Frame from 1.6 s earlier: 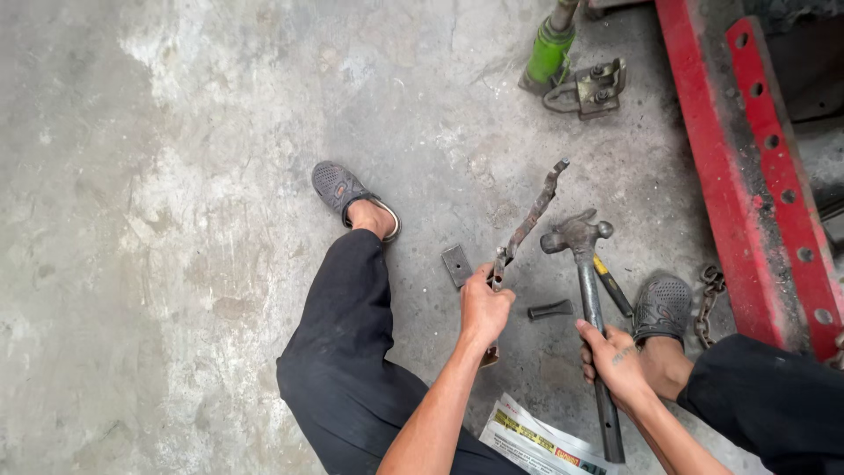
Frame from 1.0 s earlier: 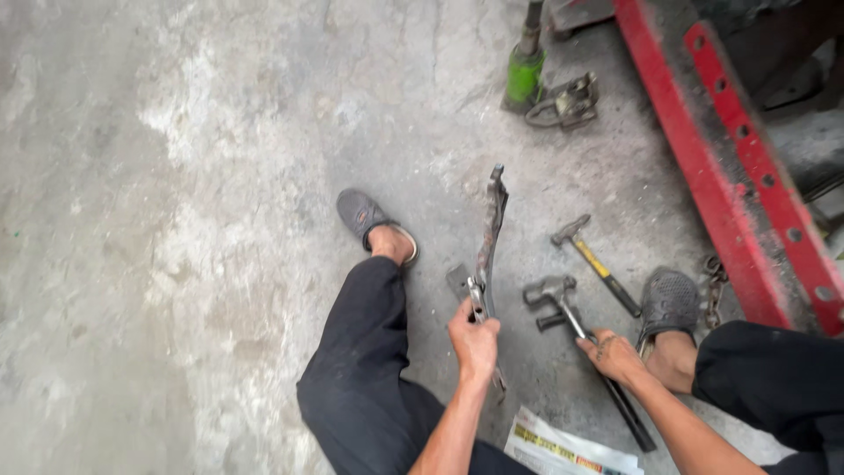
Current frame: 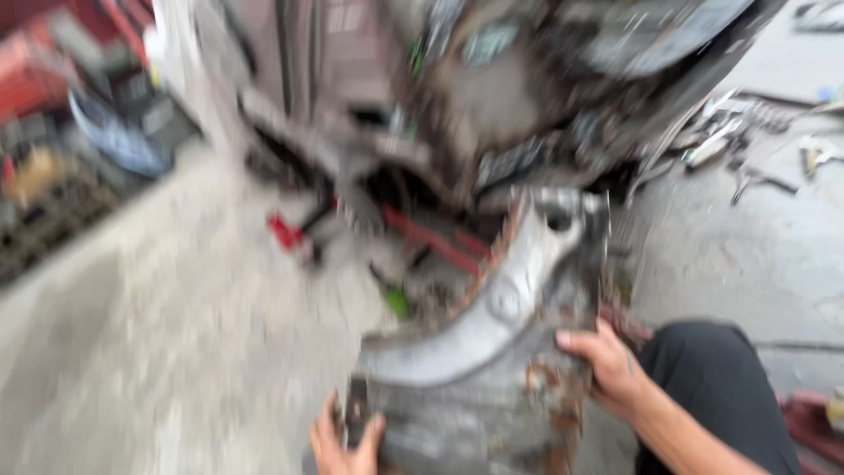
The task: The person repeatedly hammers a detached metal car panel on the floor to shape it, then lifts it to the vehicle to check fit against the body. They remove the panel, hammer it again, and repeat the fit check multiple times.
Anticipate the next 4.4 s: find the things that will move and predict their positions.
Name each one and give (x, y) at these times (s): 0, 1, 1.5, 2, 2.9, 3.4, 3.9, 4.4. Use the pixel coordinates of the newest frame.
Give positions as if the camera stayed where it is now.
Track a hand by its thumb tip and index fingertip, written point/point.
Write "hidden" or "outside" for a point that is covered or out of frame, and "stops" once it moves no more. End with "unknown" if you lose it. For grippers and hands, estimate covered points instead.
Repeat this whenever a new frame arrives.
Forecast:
curved sheet-metal car panel: (494, 354) (522, 134) (522, 139) (519, 141) (520, 136) (544, 133) (534, 139) (525, 134)
left hand: (377, 413)/(343, 400) (472, 68)/(448, 56) (464, 79)/(435, 69) (462, 77)/(438, 61) (455, 81)/(434, 60) (473, 90)/(454, 54) (459, 98)/(447, 45) (458, 100)/(446, 36)
right hand: (563, 337)/(543, 321) (600, 169)/(597, 165) (609, 159)/(603, 163) (605, 165)/(601, 172) (603, 165)/(601, 169) (616, 167)/(614, 171) (610, 167)/(608, 174) (608, 166)/(605, 171)

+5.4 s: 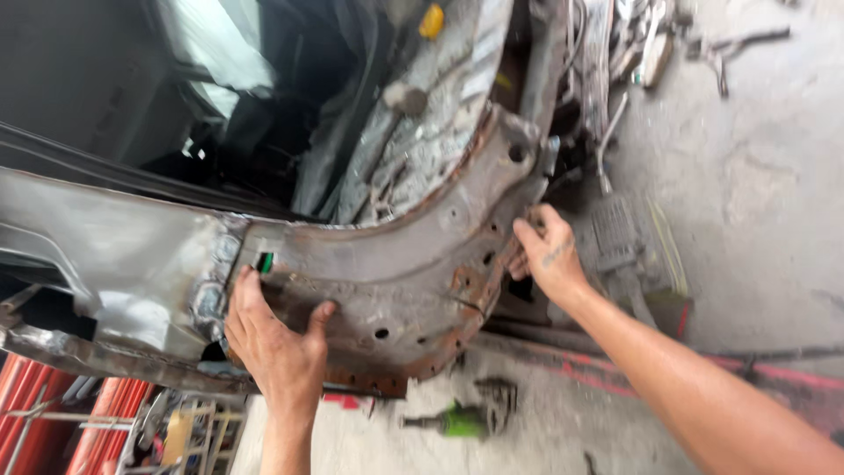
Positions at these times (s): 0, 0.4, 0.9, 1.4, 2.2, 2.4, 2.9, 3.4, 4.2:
curved sheet-metal car panel: (402, 284) (403, 281) (428, 263) (432, 256) (443, 244) (445, 250) stops
left hand: (333, 306)/(251, 272) (338, 289)/(252, 270) (336, 282)/(262, 264) (318, 251)/(284, 260) (330, 247)/(272, 240) (346, 244)/(292, 227) (378, 263)/(309, 240) (394, 294)/(335, 264) (354, 339)/(325, 306)
right hand: (517, 223)/(518, 215) (520, 221)/(516, 209) (532, 210)/(525, 209) (538, 206)/(539, 215) (540, 189)/(538, 214) (546, 185)/(543, 216) (542, 188)/(540, 213) (539, 190)/(538, 214) (545, 198)/(544, 211)

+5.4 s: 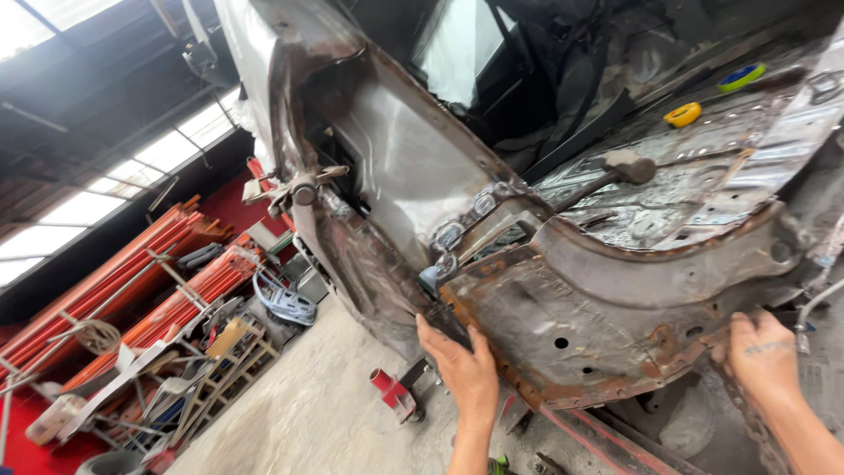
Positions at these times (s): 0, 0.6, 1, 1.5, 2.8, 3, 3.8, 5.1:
curved sheet-metal car panel: (613, 306) (618, 311) (613, 312) (590, 308) (584, 311) (585, 309) (588, 311) (614, 307)
left hand: (471, 325)/(417, 313) (479, 288)/(471, 253) (480, 287)/(460, 259) (478, 288)/(458, 267) (474, 290)/(451, 272) (472, 291)/(450, 271) (478, 289)/(451, 278) (466, 292)/(451, 260)
right hand: (738, 313)/(726, 329) (734, 314)/(737, 311) (728, 312)/(734, 316) (721, 321)/(751, 300) (728, 319)/(757, 290) (726, 319)/(754, 288) (713, 334)/(767, 315) (664, 363)/(696, 329)

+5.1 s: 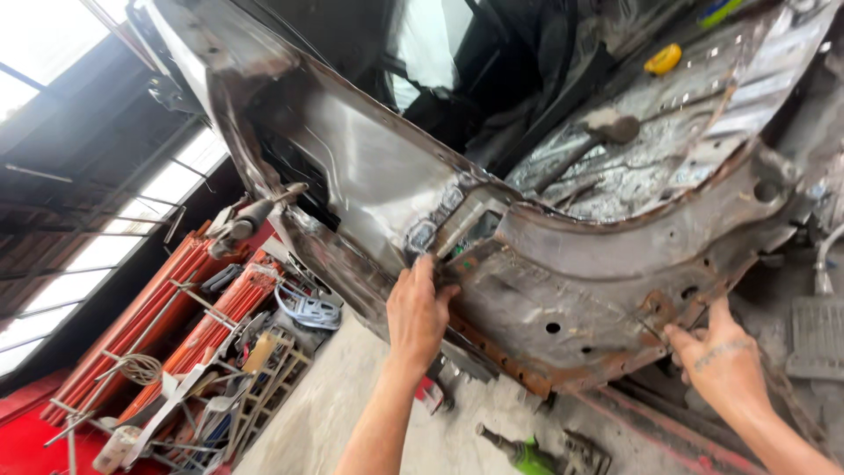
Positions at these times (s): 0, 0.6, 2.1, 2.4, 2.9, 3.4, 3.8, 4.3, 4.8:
curved sheet-metal car panel: (607, 280) (604, 280) (608, 280) (615, 278) (614, 279) (615, 280) (615, 280) (620, 280) (658, 347)
left hand: (453, 287)/(432, 257) (468, 278)/(440, 271) (478, 270)/(442, 264) (480, 272)/(444, 266) (482, 274)/(447, 265) (483, 272)/(446, 266) (481, 276)/(448, 260) (478, 273)/(450, 245) (503, 444)/(479, 448)
right hand: (669, 329)/(700, 288) (671, 325)/(710, 291) (666, 327)/(716, 286) (667, 326)/(712, 293) (667, 326)/(715, 284) (668, 325)/(715, 287) (670, 325)/(711, 290) (681, 322)/(698, 297) (784, 281)/(759, 288)

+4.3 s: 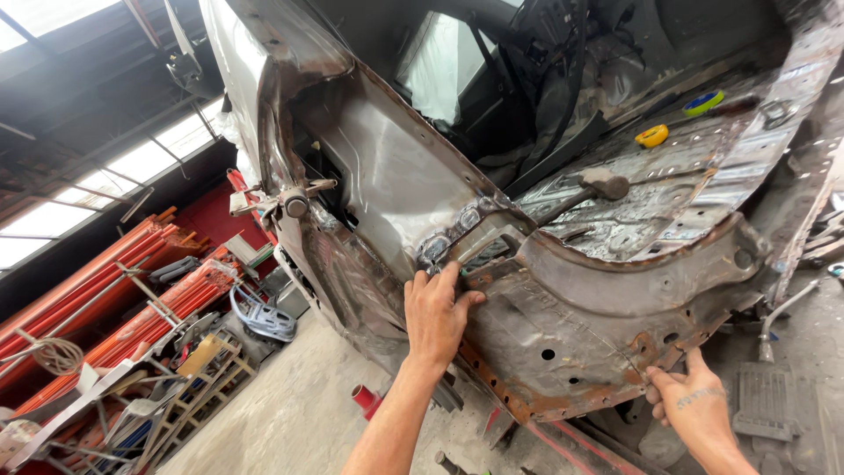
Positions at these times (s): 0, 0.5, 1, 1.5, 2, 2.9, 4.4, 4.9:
curved sheet-metal car panel: (607, 321) (640, 385) outside outside outside outside outside outside
left hand: (482, 294)/(459, 264) (495, 458)/(473, 459) outside outside outside outside outside outside
right hand: (652, 368)/(668, 348) (747, 342)/(723, 346) outside outside outside outside outside outside

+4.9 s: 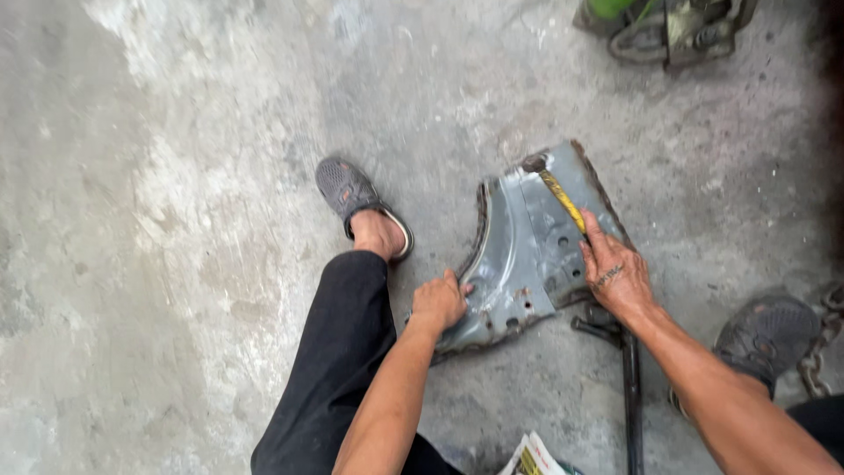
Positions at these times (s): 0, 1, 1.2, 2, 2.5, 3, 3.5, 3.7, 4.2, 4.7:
curved sheet-metal car panel: (530, 253) (533, 249) (536, 243) stops
yellow-handled hammer: (570, 207) (559, 219) (574, 227) (586, 249) (593, 245) (591, 239) (606, 212) (584, 236) (583, 227) (562, 191)
right hand: (578, 233)/(581, 188) (568, 254)/(563, 210) (579, 244)/(587, 201) (603, 286)/(600, 253) (605, 267)/(614, 242) (602, 276)/(617, 266) (609, 245)/(626, 225) (591, 267)/(606, 253) (587, 246)/(605, 237) (566, 212)/(584, 202)

